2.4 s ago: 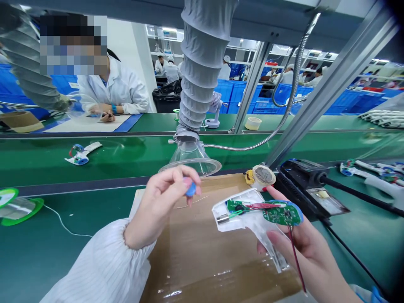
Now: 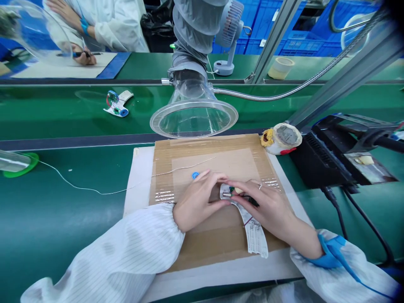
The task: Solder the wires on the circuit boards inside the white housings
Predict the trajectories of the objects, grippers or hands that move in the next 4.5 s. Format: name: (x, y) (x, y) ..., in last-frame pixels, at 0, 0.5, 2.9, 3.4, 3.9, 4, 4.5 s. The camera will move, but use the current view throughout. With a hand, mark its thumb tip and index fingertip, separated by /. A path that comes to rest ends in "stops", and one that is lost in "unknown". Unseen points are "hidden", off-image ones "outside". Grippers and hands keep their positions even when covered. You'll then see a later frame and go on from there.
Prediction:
white housing with circuit boards: (247, 215) (249, 215) hidden (238, 160) (236, 155) (243, 151) (241, 196)
round blue cap: (196, 175) (196, 175) hidden (240, 263) (316, 236) hidden (193, 119)
white housing with circuit boards: (117, 104) (117, 104) (114, 137) (110, 160) stops
left hand: (231, 204)/(229, 184) (232, 207)/(231, 186) (134, 145)/(132, 154) (236, 253)/(264, 216) (302, 225)/(331, 192) (315, 206)/(311, 192) (194, 114)/(216, 99)
right hand: (234, 195)/(227, 183) (246, 200)/(243, 193) unknown

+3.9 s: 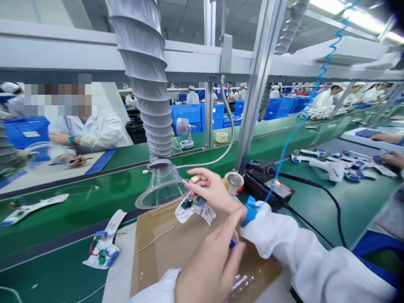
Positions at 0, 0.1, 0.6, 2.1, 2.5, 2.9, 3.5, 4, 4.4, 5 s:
white housing with circuit boards: (194, 209) (196, 205) (192, 232) (188, 232) (189, 234) (192, 230) (193, 226) (193, 227) (193, 225) (199, 214)
round blue cap: (232, 242) (194, 230) (160, 202) (171, 207) (170, 214) (171, 215) (172, 217) (173, 213) (173, 217) (185, 193)
left hand: (235, 241)/(242, 214) (208, 222)/(216, 217) (162, 199)/(170, 189) (173, 215)/(180, 201) (171, 215)/(182, 207) (175, 223)/(187, 203) (180, 219)/(190, 208) (183, 223)/(187, 201) (184, 227)/(188, 203) (194, 239)/(183, 193)
right hand: (185, 186)/(188, 174) (188, 187)/(190, 174) (192, 207)/(192, 189) (184, 213)/(182, 195) (184, 218)/(180, 197) (188, 215)/(178, 200) (189, 213)/(180, 195) (190, 213)/(182, 194) (190, 215)/(180, 200) (197, 197)/(195, 181)

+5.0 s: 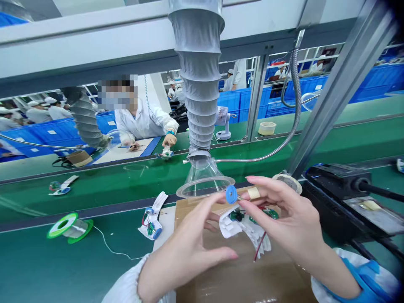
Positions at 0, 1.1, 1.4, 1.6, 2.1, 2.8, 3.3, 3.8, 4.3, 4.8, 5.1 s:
white housing with circuit boards: (247, 225) (242, 232) (244, 232) (245, 232) (245, 232) (248, 224) (244, 213) (250, 218) (253, 217) (257, 241) (258, 242)
round blue cap: (231, 195) (222, 214) (222, 214) (222, 212) (222, 213) (221, 210) (218, 208) (223, 212) (225, 212) (222, 204) (224, 206)
left hand: (237, 249)/(225, 191) (236, 237)/(232, 198) (238, 236)/(233, 198) (231, 224)/(235, 200) (228, 222)/(236, 195) (228, 218)/(236, 197) (223, 215)/(231, 194) (229, 222)/(237, 198) (233, 219)/(239, 196) (231, 207)/(235, 190) (233, 211)/(237, 193)
right hand: (244, 201)/(245, 182) (242, 215)/(237, 207) (241, 215)/(233, 210) (242, 219)/(232, 211) (240, 218)/(230, 202) (241, 215)/(234, 211) (242, 211)/(238, 195) (230, 216)/(225, 199) (232, 209)/(225, 189) (238, 215)/(226, 209) (238, 215)/(228, 210)

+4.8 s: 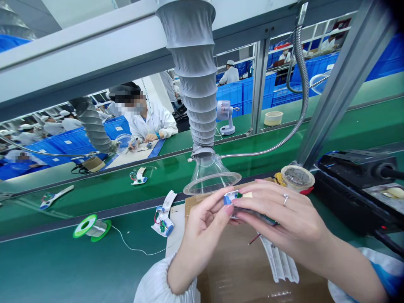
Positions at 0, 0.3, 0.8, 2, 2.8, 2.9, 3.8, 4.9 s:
white housing with circuit boards: (265, 236) (266, 237) (266, 235) (262, 223) (264, 230) (263, 230) (264, 231) (211, 246)
round blue cap: (227, 200) (230, 203) (231, 201) (227, 193) (229, 196) (228, 196) (229, 195) (196, 231)
left hand: (237, 203)/(240, 186) (239, 207)/(242, 189) (240, 204)/(243, 190) (233, 201)/(236, 185) (234, 202)/(237, 184) (234, 202)/(237, 185) (232, 201)/(236, 185) (344, 254)/(286, 192)
right hand: (244, 210)/(232, 206) (245, 210)/(234, 206) (248, 213)/(235, 215) (243, 207)/(238, 197) (236, 206)/(227, 191) (235, 205)/(227, 191) (241, 209)/(232, 203) (282, 82)/(289, 76)

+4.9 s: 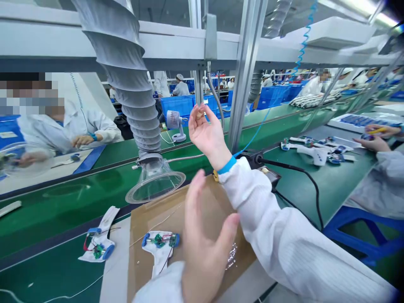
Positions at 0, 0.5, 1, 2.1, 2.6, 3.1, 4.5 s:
white housing with circuit boards: (160, 249) (160, 249) (160, 249) (160, 249) (160, 249) (163, 270) (186, 252)
round blue cap: (145, 241) (145, 241) (145, 241) (145, 241) (145, 241) hidden (178, 287)
white housing with circuit boards: (99, 241) (99, 241) (99, 241) (109, 243) (87, 242) (69, 267) (69, 267)
white housing with circuit boards: hidden hidden hidden hidden (171, 156) hidden (109, 244)
left hand: (229, 206)/(204, 179) (271, 202)/(252, 188) (252, 192)/(237, 179) (104, 243)/(111, 219) (86, 251)/(88, 232) (153, 267)/(158, 246) (176, 258)/(182, 263)
right hand: (203, 108)/(204, 105) (198, 103)/(199, 100) (193, 114)/(192, 111) unknown

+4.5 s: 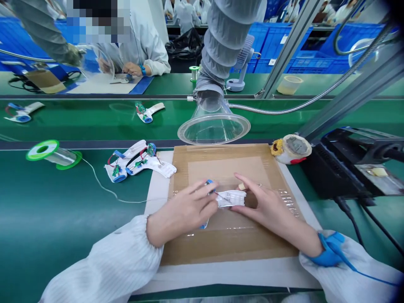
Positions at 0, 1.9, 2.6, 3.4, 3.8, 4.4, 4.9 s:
white housing with circuit boards: (149, 111) hidden (62, 216) (75, 208) stops
black soldering iron: (393, 150) (313, 191) (292, 192) (265, 194) (289, 207) (279, 215) (270, 221)
thin silver solder wire: (123, 200) (123, 200) (123, 200) (130, 190) (133, 196) (138, 196) (137, 196)
right hand: (235, 204)/(233, 176) (304, 177)/(296, 166) unknown

